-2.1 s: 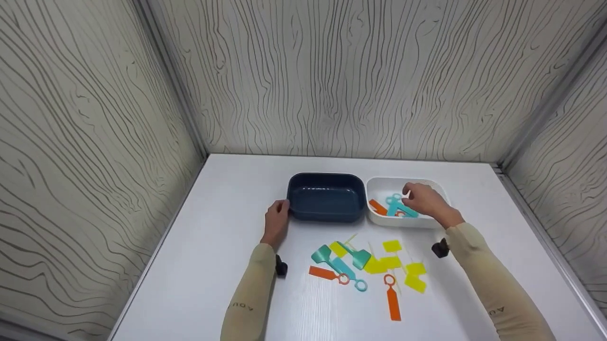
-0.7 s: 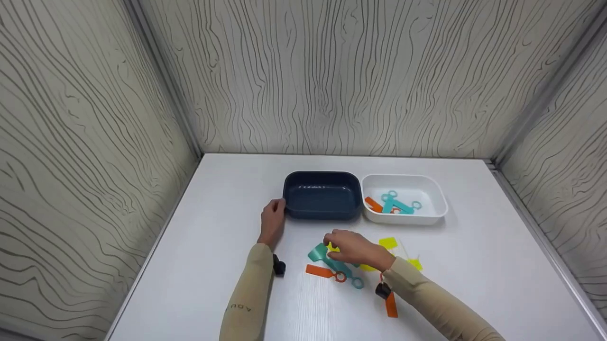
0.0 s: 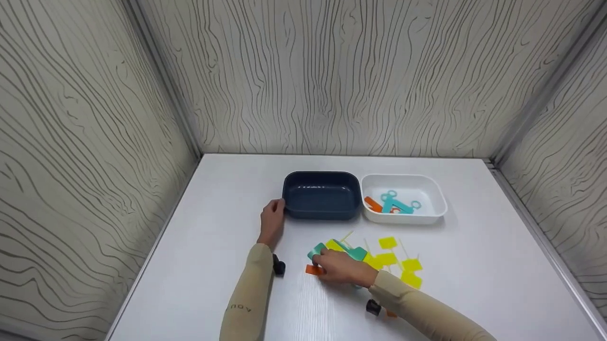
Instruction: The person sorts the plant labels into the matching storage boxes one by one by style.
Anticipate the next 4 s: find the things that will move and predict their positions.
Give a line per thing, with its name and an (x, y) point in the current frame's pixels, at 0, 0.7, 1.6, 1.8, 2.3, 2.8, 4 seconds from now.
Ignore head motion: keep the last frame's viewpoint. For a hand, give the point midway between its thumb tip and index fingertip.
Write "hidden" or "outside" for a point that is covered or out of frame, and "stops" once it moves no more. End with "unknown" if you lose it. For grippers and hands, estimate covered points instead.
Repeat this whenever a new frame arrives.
orange ring-top plant label: (316, 270) (314, 273) (316, 274) (316, 274) (322, 265) (344, 240) (381, 196)
right hand: (324, 279) (325, 279) (327, 280) (328, 280) (334, 274) (353, 250) (390, 208)

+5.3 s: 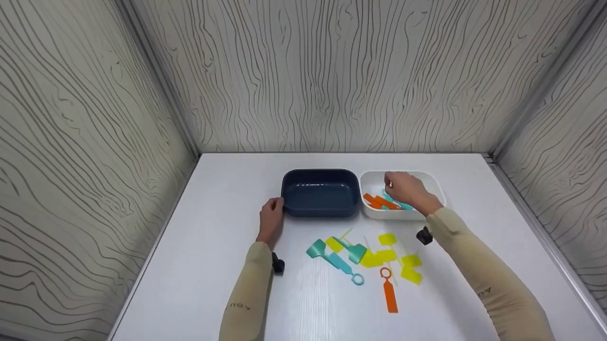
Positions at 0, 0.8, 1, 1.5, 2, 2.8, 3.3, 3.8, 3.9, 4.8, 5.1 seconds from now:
light blue ring-top plant label: (343, 266) (343, 266) (343, 266) (343, 266) (343, 266) (338, 265) (337, 266) (338, 264) (338, 264) (351, 240) (359, 222)
right hand: (393, 195) (365, 229) (360, 241) (351, 259) (347, 272) (350, 273) (350, 273) (348, 273) (347, 273) (360, 249) (369, 232)

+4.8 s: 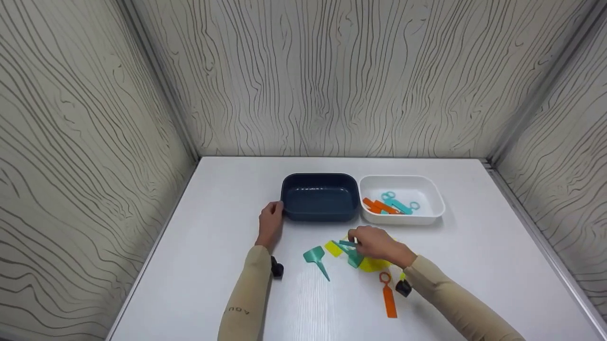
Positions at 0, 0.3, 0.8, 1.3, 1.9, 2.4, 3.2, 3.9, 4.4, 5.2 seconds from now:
light blue ring-top plant label: (350, 244) (359, 227) (371, 202) (381, 191) (386, 182) (386, 193) stops
right hand: (359, 253) (368, 237) (382, 212) (392, 202) (396, 191) (396, 193) (388, 233) (384, 273) (387, 286) (389, 285)

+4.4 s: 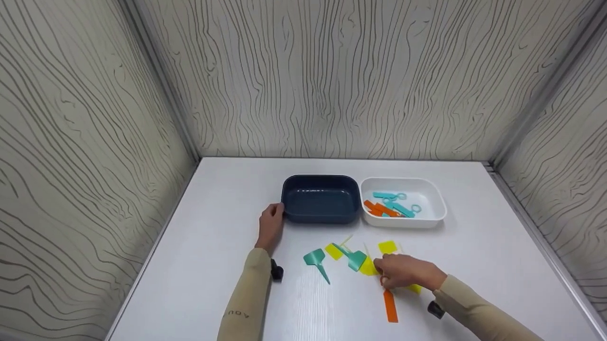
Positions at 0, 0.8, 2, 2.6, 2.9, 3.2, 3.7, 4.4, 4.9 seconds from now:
orange ring-top plant label: (390, 302) (389, 303) (380, 304) (380, 305) (380, 304) (379, 304) (377, 295) (384, 238) (387, 213)
right hand: (388, 290) (390, 289) (385, 308) (386, 309) (387, 309) (388, 309) (386, 304) (391, 250) (398, 226)

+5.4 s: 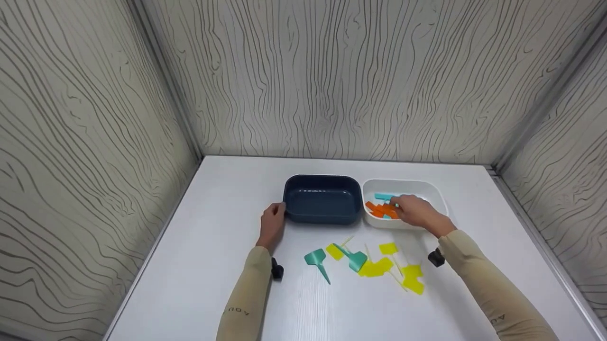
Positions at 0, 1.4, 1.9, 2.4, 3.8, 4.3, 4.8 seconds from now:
left hand: (293, 212) (293, 212) (293, 212) (292, 211) (316, 222) (328, 249) (328, 257)
right hand: (399, 218) (410, 205) (422, 211) (432, 211) (462, 212) (461, 216) (456, 216)

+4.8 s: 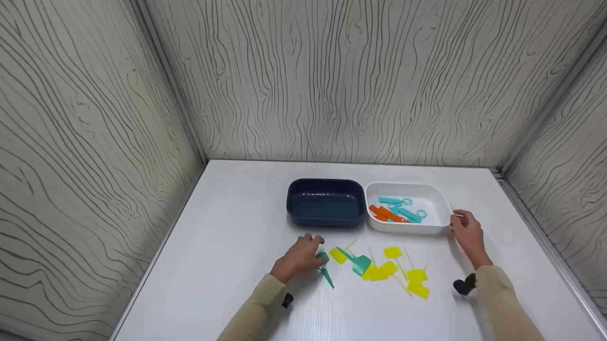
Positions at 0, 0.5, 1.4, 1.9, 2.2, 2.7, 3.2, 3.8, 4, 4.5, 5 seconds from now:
green T-shaped plant label: (322, 263) (324, 264) (324, 264) (325, 265) (328, 266) (331, 248) (323, 209) (320, 195) (322, 198) (322, 214) hidden
left hand: (332, 260) (334, 265) (331, 268) (330, 266) (335, 264) (340, 250) (332, 217) (331, 203) (330, 204) (333, 203) (346, 215)

